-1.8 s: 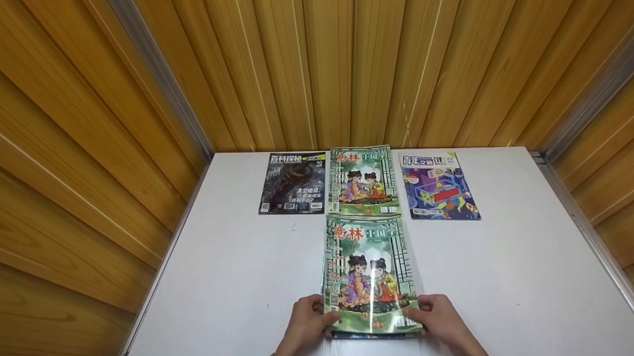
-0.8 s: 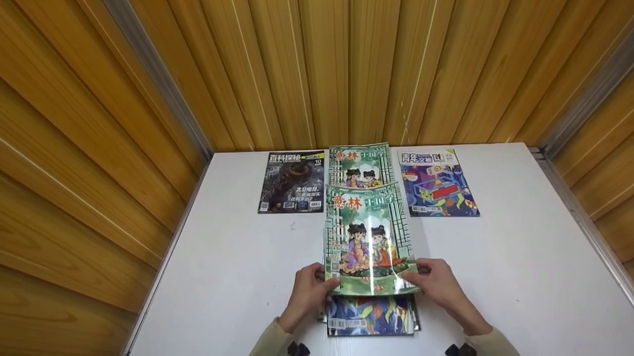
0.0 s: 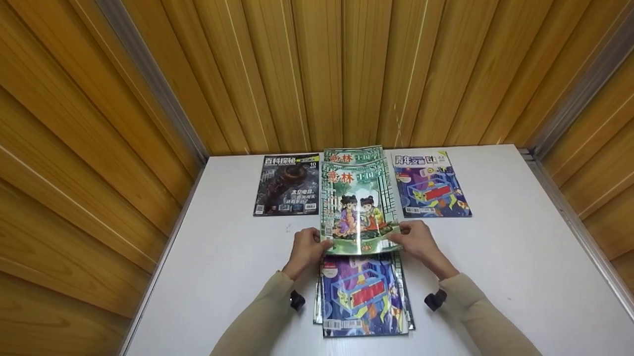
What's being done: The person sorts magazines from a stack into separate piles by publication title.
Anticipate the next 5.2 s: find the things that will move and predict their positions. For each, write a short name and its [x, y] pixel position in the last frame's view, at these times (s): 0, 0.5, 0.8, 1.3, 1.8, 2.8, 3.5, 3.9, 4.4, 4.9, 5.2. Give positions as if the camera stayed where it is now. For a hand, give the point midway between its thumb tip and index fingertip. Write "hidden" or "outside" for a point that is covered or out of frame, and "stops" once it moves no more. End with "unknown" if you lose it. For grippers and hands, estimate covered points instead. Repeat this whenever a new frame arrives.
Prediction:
green illustrated magazine: [358, 209] [356, 190] [356, 183] stops
purple cartoon magazine: [363, 292] [363, 292] [363, 292] [363, 292] [363, 292] [363, 292] [363, 292] [363, 292] [363, 292] [363, 292] [367, 276]
left hand: [332, 244] [333, 224] [332, 216] [333, 210] [334, 209] [326, 211] [317, 230] [318, 252] [321, 275] [333, 299] [334, 306]
right hand: [395, 239] [397, 217] [396, 209] [394, 205] [393, 205] [399, 208] [405, 224] [406, 238] [413, 259] [410, 284] [408, 297]

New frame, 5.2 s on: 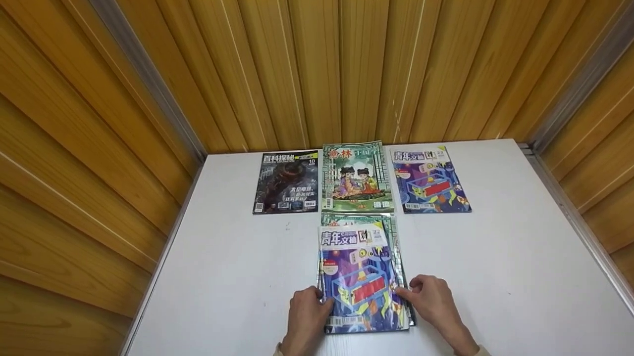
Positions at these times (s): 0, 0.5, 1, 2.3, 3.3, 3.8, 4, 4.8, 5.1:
purple cartoon magazine: [362, 276] [361, 276] [364, 277] [379, 277] [404, 248] [415, 227] [418, 220] [428, 188] [428, 181]
left hand: [334, 303] [337, 307] [340, 316] [356, 312] [378, 274] [388, 251] [391, 244] [407, 211] [407, 203]
right hand: [407, 293] [407, 302] [409, 307] [419, 311] [440, 281] [448, 260] [451, 251] [464, 214] [466, 204]

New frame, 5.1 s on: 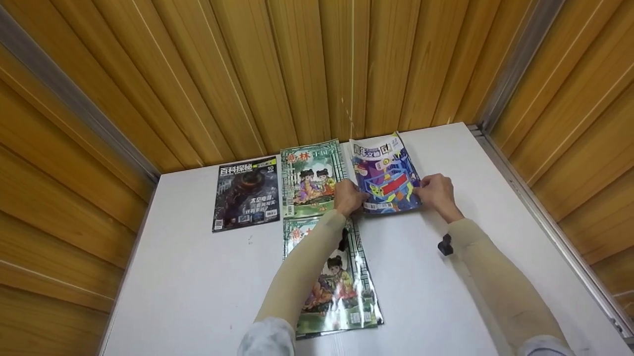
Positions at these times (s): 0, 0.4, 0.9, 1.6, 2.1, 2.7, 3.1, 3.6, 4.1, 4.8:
left hand: [369, 199] [370, 193] [369, 189] [373, 192] [350, 223] [299, 275] [291, 295] [298, 306] [299, 309] [304, 311]
right hand: [423, 194] [423, 188] [425, 191] [420, 196] [409, 222] [384, 270] [372, 290] [375, 298] [375, 300] [377, 303]

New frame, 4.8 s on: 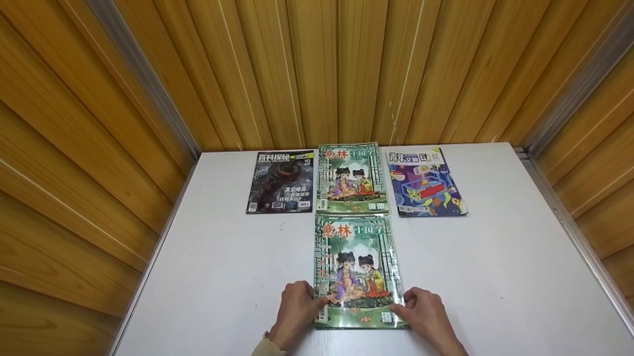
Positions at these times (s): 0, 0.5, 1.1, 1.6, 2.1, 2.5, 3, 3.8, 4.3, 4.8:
green illustrated magazine: [357, 270] [359, 272] [360, 271] [360, 265] [359, 253] [358, 244] [357, 231] [354, 210] [352, 196] [352, 183]
left hand: [328, 303] [331, 306] [333, 309] [334, 303] [333, 289] [332, 280] [330, 264] [330, 238] [330, 223] [328, 210]
right hand: [402, 308] [404, 309] [404, 308] [404, 301] [402, 286] [401, 276] [398, 260] [394, 236] [390, 221] [388, 210]

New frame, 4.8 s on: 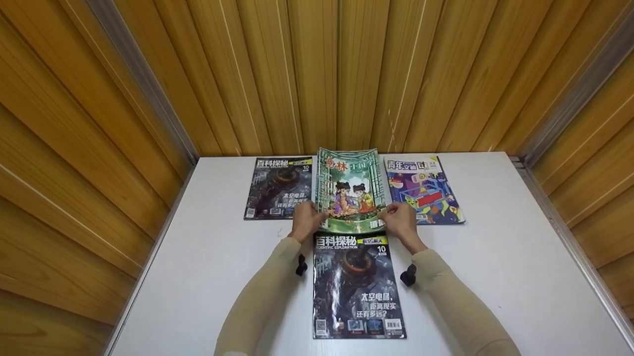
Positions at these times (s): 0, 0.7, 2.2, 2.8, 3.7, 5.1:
left hand: [326, 217] [326, 211] [325, 210] [325, 213] [324, 260] [325, 308]
right hand: [387, 217] [386, 212] [390, 213] [389, 224] [392, 267] [397, 311]

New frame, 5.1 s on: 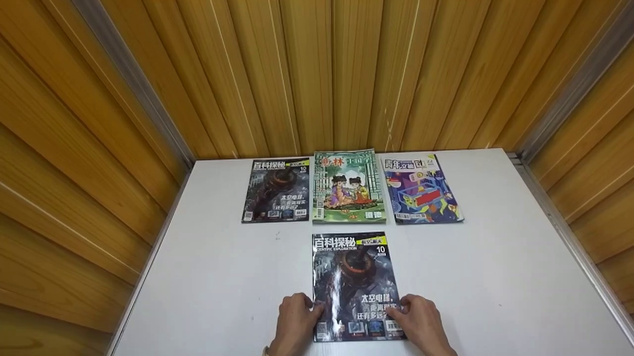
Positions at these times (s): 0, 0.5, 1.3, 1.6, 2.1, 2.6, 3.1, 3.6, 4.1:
dark science magazine: [356, 285] [356, 285] [356, 285] [356, 284] [349, 268] [333, 247] [312, 228] [295, 213] [280, 201]
left hand: [325, 310] [326, 312] [328, 314] [329, 312] [321, 301] [306, 280] [287, 259] [272, 238] [260, 223]
right hand: [397, 311] [398, 315] [398, 316] [398, 313] [390, 297] [373, 274] [350, 251] [330, 232] [319, 217]

